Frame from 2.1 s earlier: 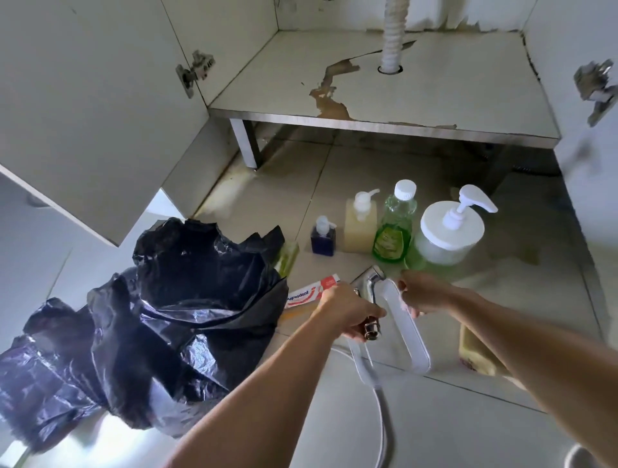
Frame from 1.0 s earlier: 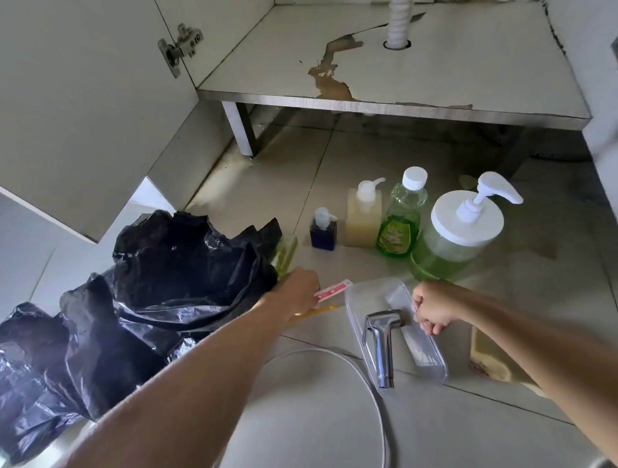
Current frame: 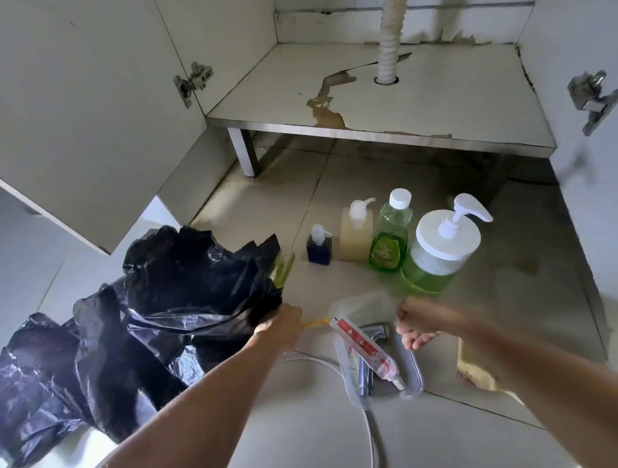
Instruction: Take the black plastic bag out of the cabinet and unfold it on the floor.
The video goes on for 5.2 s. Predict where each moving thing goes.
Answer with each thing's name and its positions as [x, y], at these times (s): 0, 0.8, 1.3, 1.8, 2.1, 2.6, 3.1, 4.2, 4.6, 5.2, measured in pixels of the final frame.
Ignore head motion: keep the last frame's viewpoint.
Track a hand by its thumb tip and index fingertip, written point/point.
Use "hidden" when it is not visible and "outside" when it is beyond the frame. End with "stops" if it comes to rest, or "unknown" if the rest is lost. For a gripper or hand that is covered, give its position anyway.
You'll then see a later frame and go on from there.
clear plastic container: [379, 349] [379, 348] [373, 347] [359, 334] [361, 278] hidden outside outside outside outside
yellow cleaning brush: [304, 325] [373, 352] [388, 352] stops
left hand: [294, 324]/[294, 322] [368, 340]/[366, 341] [332, 333]/[316, 322] [321, 344]/[325, 347] [279, 282]/[300, 294] unknown
right hand: [401, 327]/[402, 337] [401, 329]/[405, 339] [408, 349]/[410, 357] [400, 338]/[402, 348] [451, 287]/[444, 306] unknown

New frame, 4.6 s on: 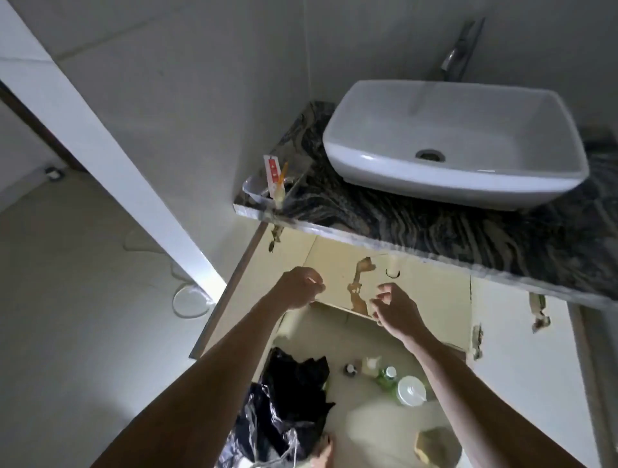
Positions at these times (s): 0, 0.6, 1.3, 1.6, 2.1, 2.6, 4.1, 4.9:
large pump bottle of green liquid: [410, 392] [410, 392] [410, 392] [410, 392] [410, 392] [412, 387] [454, 298] [456, 293]
left hand: [323, 286]/[324, 288] [328, 387]/[323, 383] [335, 363]/[334, 364] [339, 377]/[339, 379] [367, 398]/[362, 399] [397, 405]/[396, 386] [446, 305]/[445, 281] [396, 328]/[404, 327]
right hand: [369, 300]/[374, 292] [383, 400]/[384, 396] [356, 364]/[354, 361] [365, 366]/[363, 366] [395, 424]/[402, 433] [398, 403]/[407, 388] [447, 297]/[467, 294] [411, 353]/[412, 343]

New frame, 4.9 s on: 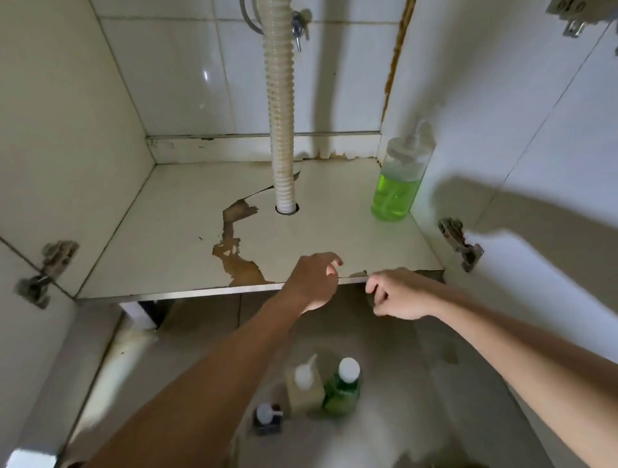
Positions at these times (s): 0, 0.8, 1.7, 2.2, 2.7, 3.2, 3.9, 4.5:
green dish soap bottle: [343, 389] [352, 377] [362, 188] [358, 175] stops
cream pump bottle: [305, 388] [309, 381] [327, 210] [323, 198] stops
small blue pump bottle: [267, 419] [267, 419] [267, 419] [267, 419] [267, 419] [265, 418] [284, 378] [290, 210]
small yellow pump bottle: outside outside outside outside outside outside [238, 399] [258, 228]
left hand: [329, 269]/[342, 263] [308, 396]/[304, 354] [334, 205]/[321, 173] [331, 196]/[311, 160] [257, 319]/[257, 315] [221, 461]/[215, 466] [239, 395]/[221, 403] [267, 209]/[251, 205]
right hand: [375, 305]/[366, 289] [352, 387]/[354, 358] [350, 170]/[371, 143] [351, 163]/[375, 136] [293, 365]/[291, 352] [263, 422]/[261, 404] [287, 381]/[288, 371] [289, 211]/[286, 203]

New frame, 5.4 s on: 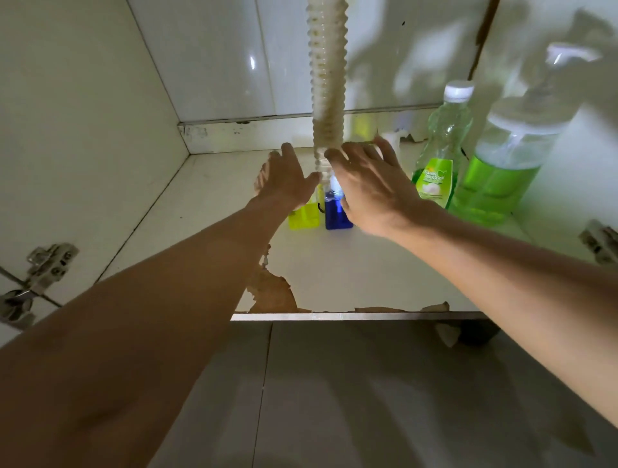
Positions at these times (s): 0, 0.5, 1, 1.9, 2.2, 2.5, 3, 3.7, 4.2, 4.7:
worn yellow sponge: hidden outside outside [484, 263] [479, 271] [513, 270] [501, 279] stops
left hand: [316, 171]/[288, 156] [428, 349]/[406, 289] [403, 371]/[395, 299] [408, 367]/[397, 299] [403, 367]/[396, 299] [392, 371]/[395, 300] [424, 421]/[412, 378] outside outside unknown
right hand: [354, 193]/[334, 152] outside/[511, 451] outside [492, 251]/[497, 223] [489, 288]/[480, 255] [489, 303]/[469, 269] outside/[538, 460] outside outside unknown

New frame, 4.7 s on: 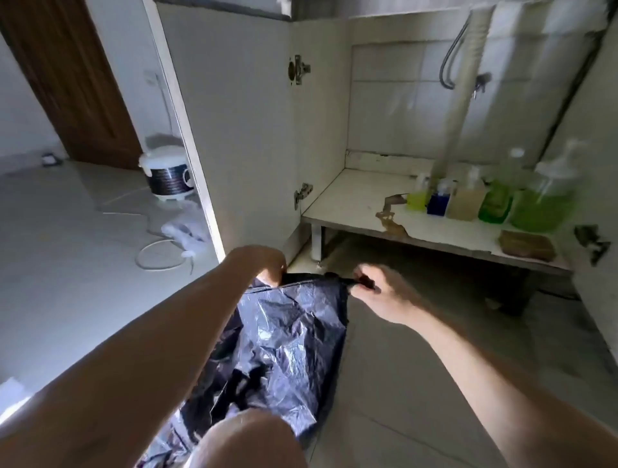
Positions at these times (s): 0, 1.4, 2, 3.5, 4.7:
black plastic bag: [285, 338] [564, 333] [518, 319] [538, 361] [474, 414]
left hand: [273, 281]/[280, 281] [439, 304]/[454, 261] [451, 248]/[461, 249] [446, 280]/[446, 282] [384, 442]/[397, 417]
right hand: [348, 283]/[349, 274] [600, 255]/[587, 259] [588, 309]/[586, 207] [591, 327]/[591, 323] outside

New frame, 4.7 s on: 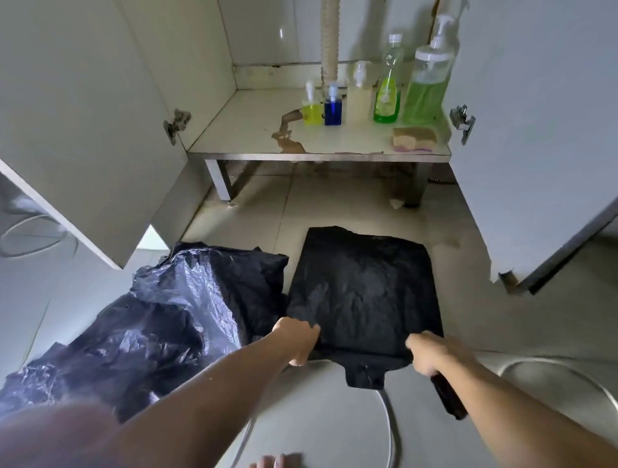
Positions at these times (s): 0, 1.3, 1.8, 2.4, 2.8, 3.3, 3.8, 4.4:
black plastic bag: [365, 301] [308, 292] stops
black plastic bag: [208, 299] [147, 326] [297, 195] [391, 182] [374, 189] [341, 239] [363, 280] [376, 214]
left hand: [298, 348]/[311, 323] [184, 254]/[180, 242] [223, 66]/[219, 68] [362, 173]/[330, 87] [318, 107]/[317, 116] [361, 147]/[376, 133] [277, 209]/[280, 198] [309, 230]/[331, 217]
right hand: [426, 362]/[418, 363] [215, 254]/[228, 249] [396, 120]/[412, 100] [514, 49]/[509, 60] [485, 82]/[479, 98] [409, 186]/[398, 182] [449, 186]/[441, 183] [464, 241]/[461, 247]

